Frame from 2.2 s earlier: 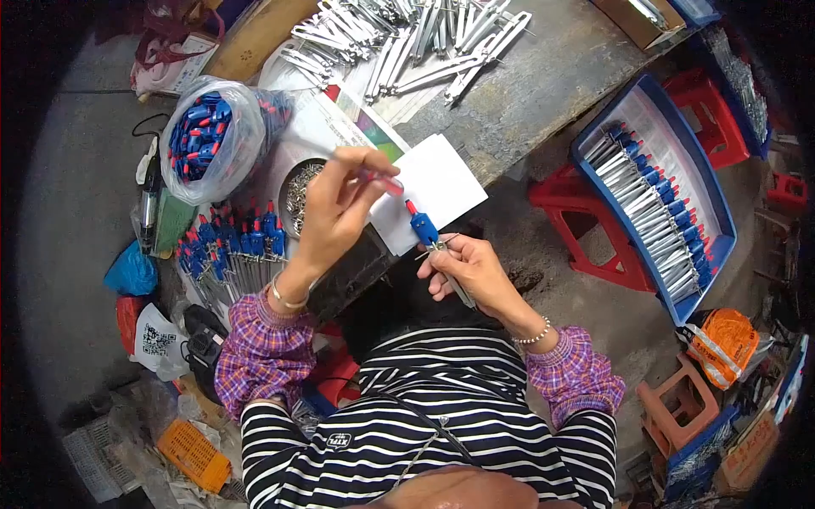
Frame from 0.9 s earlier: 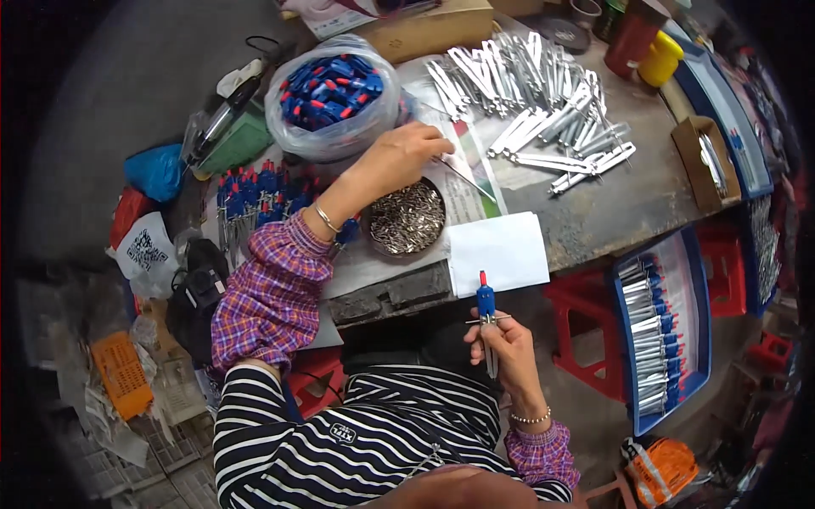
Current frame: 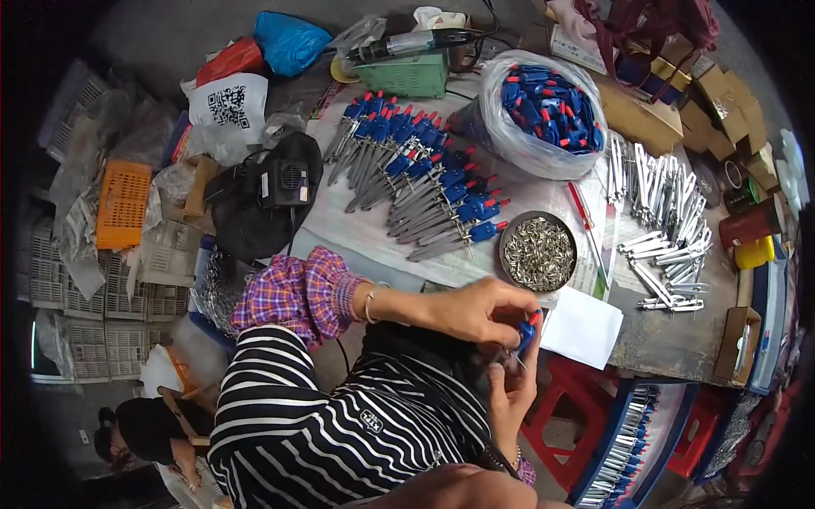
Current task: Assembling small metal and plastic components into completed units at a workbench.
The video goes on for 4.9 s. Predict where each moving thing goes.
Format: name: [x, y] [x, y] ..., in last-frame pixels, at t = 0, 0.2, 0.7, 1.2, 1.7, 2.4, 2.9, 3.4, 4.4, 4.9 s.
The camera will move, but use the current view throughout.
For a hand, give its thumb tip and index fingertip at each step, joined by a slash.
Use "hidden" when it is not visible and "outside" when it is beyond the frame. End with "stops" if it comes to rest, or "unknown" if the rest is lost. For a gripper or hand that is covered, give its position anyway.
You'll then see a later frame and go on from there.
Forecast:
metal compass with blue cap: [517, 351] [468, 224] [411, 183] [417, 195] hidden hidden hidden hidden hidden hidden
metal compass legs: [687, 290] [687, 290] [687, 290] [687, 290] [687, 290] [687, 290] [661, 336] [600, 382] [504, 407] [525, 394]
left hand: [514, 343]/[537, 328] [478, 226]/[501, 212] [421, 180]/[431, 163] [417, 223]/[427, 208] [427, 239]/[439, 231] [462, 287]/[478, 287] [465, 296]/[480, 293] [528, 310]/[538, 312] [505, 400]/[501, 407] [503, 390]/[504, 399]
right hand: [494, 363]/[533, 328] [493, 367]/[517, 331] [501, 371]/[508, 345] [502, 369]/[503, 350] [579, 364]/[580, 352] [691, 309]/[701, 294] [659, 355]/[670, 348] [596, 404]/[608, 395] [513, 416]/[534, 396] [522, 401]/[543, 380]

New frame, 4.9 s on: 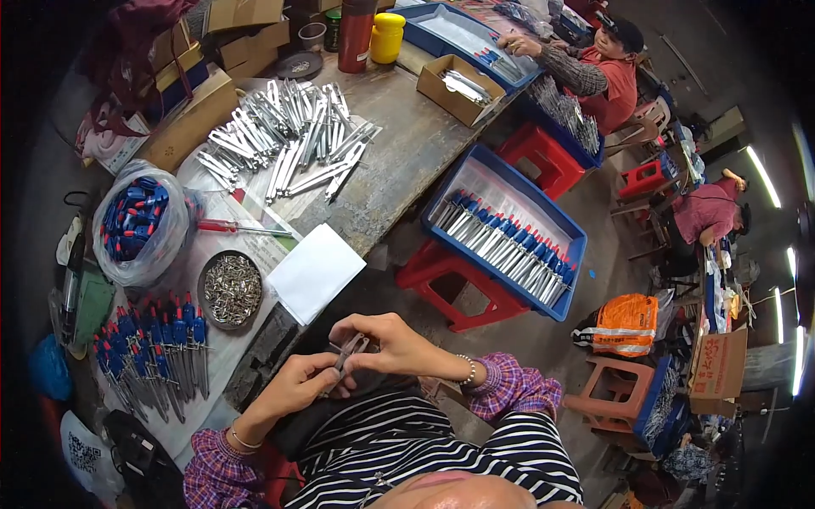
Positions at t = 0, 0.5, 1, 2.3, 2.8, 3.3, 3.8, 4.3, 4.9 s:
metal compass legs: [346, 358] [314, 335] [302, 334] [320, 337] [318, 338] [324, 332] [324, 336] [325, 335] [321, 342]
left hand: [338, 374]/[353, 375] [313, 344]/[319, 335] [303, 348]/[306, 336] [310, 345]/[304, 325] [310, 341]/[303, 332] [312, 336]/[308, 322] [312, 336]/[309, 319] [316, 341]/[312, 330] [315, 334]/[311, 333]
right hand: [349, 365]/[337, 337] [327, 366]/[314, 333] [308, 360]/[299, 350] [323, 362]/[312, 355] [326, 361]/[312, 349] [330, 354]/[317, 344] [325, 360]/[314, 352] [327, 362]/[313, 352] [327, 366]/[315, 360]

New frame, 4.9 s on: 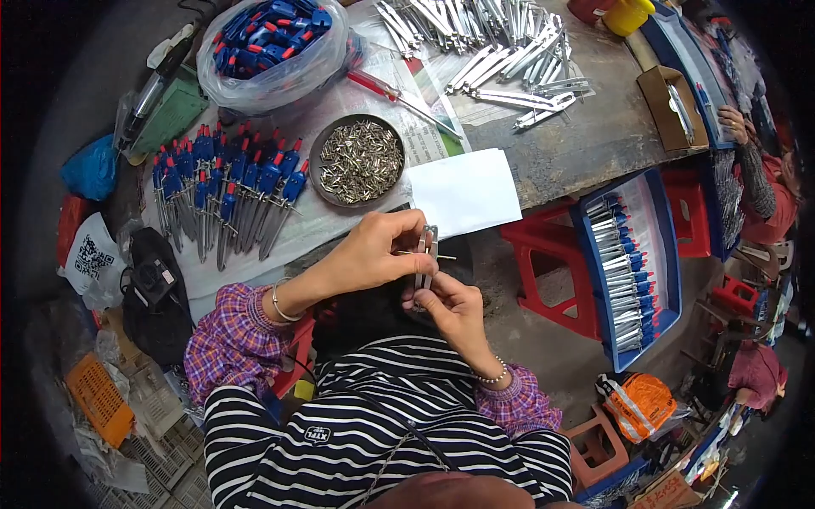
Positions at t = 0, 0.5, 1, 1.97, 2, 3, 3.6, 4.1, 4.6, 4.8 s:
red-handled screwdriver: [402, 101] [402, 101] [402, 101] [503, 121] [513, 126] [431, 98] [437, 105] [405, 103] [410, 96] [396, 104]
metal compass legs: [425, 265] [427, 266] [525, 243] [527, 213] [530, 213] [522, 223] [517, 249] [506, 259] [496, 259] [496, 259]
left hand: [430, 259]/[425, 253] [431, 261]/[424, 257] [430, 138]/[457, 125] [519, 157]/[530, 151] [528, 164]/[539, 160] [432, 108]/[446, 103] [416, 107]/[440, 99] [383, 102]/[403, 101] [385, 100]/[399, 94] [380, 105]/[389, 98]
right hand: [418, 293]/[409, 279] [420, 291]/[413, 280] [520, 253]/[514, 254] [531, 233]/[536, 226] [532, 233]/[537, 227] [520, 238]/[527, 241] [517, 264]/[517, 264] [507, 271]/[509, 270] [498, 271]/[500, 273] [496, 271]/[497, 274]

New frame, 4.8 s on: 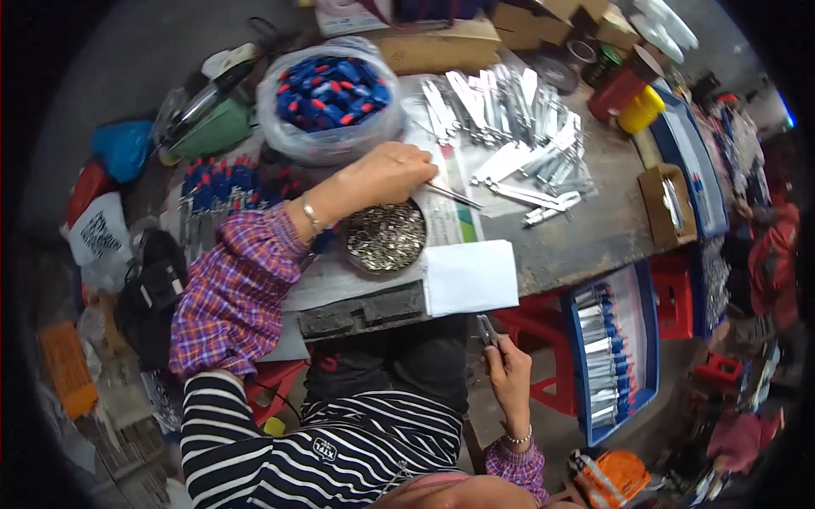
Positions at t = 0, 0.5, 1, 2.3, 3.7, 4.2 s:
metal compass legs: [490, 337] [489, 338] [458, 351] [429, 350] [443, 347] [459, 344]
blue plastic cap with red tip: hidden hidden [290, 92] [416, 297] [440, 311] [439, 307]
left hand: [412, 183]/[421, 178] [345, 113]/[346, 99] [296, 106]/[294, 83] [416, 283]/[416, 272] [446, 287]/[438, 289] [442, 284]/[440, 281]
right hand: [490, 347]/[489, 350] [490, 348]/[491, 356] [458, 359]/[458, 367] [431, 358]/[425, 367] [441, 360]/[430, 360] [469, 355]/[440, 345]

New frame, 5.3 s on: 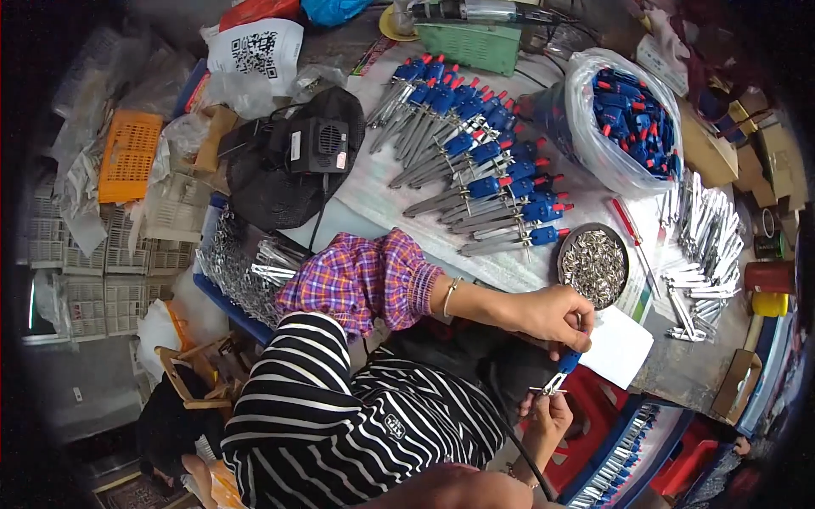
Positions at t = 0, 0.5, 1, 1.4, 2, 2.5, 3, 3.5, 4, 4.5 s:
metal compass legs: [550, 391] [544, 390] [538, 390] [532, 390] [535, 387] [532, 387] [530, 387] [533, 385] [548, 381] [548, 359]
blue plastic cap with red tip: [569, 359] [559, 362] [550, 364] [540, 370] [540, 371] [537, 368] [536, 369] [538, 368] [551, 364] [547, 338]
left hand: [589, 349]/[583, 343] [574, 352]/[573, 346] [542, 373]/[563, 366] [532, 378]/[552, 370] [530, 374]/[551, 367] [528, 375]/[548, 367] [528, 375]/[548, 367] [533, 376]/[550, 366] [544, 372]/[565, 360] [537, 344]/[557, 332]

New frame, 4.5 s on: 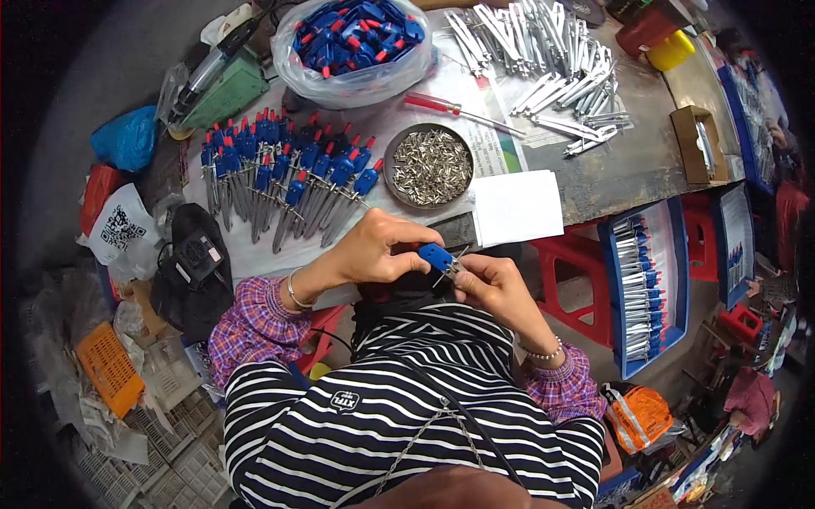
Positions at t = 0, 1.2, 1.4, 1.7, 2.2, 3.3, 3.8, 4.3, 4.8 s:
metal compass legs: [456, 270] [462, 267] [462, 268] [460, 267] [459, 268] [477, 253] [486, 259] [480, 257] [472, 252]
blue plastic cap with red tip: [436, 256] [442, 251] [442, 251] [442, 250] [442, 251] [459, 230] [475, 235] [465, 232] [455, 227]
left hand: [427, 268]/[436, 246] [433, 262]/[446, 241] [436, 260]/[445, 240] [435, 260]/[446, 239] [435, 261]/[447, 241] [421, 181]/[435, 154] [434, 177]/[433, 167] [430, 175]/[435, 165] [416, 171]/[425, 162]
right hand: [454, 275]/[450, 283] [462, 276]/[461, 285] [463, 274]/[460, 284] [463, 273]/[464, 285] [462, 274]/[463, 286] [474, 258]/[470, 266] [485, 260]/[482, 270] [477, 257]/[473, 270] [470, 257]/[463, 264]

